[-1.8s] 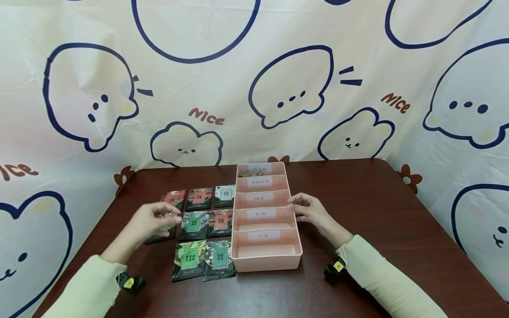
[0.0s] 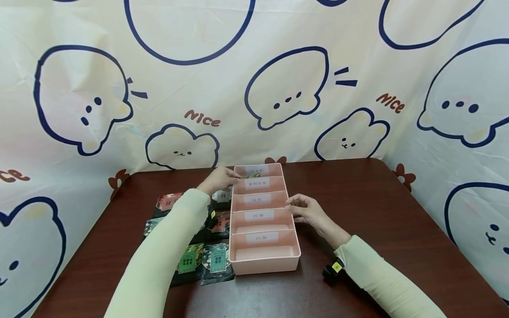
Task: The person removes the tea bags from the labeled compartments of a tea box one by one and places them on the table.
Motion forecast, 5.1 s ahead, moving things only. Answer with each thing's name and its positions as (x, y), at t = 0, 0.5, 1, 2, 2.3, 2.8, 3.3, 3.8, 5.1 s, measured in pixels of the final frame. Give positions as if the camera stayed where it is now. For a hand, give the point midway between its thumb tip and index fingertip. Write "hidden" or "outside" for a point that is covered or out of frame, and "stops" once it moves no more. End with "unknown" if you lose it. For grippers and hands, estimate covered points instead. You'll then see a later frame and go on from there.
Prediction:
green and black tea bag packet: (251, 175) (250, 174) (242, 156) (206, 175) (192, 194) (169, 231) (147, 257) (146, 264) (151, 264)
left hand: (235, 180) (235, 179) (226, 155) (190, 166) (177, 183) (155, 218) (139, 243) (138, 252) (141, 254)

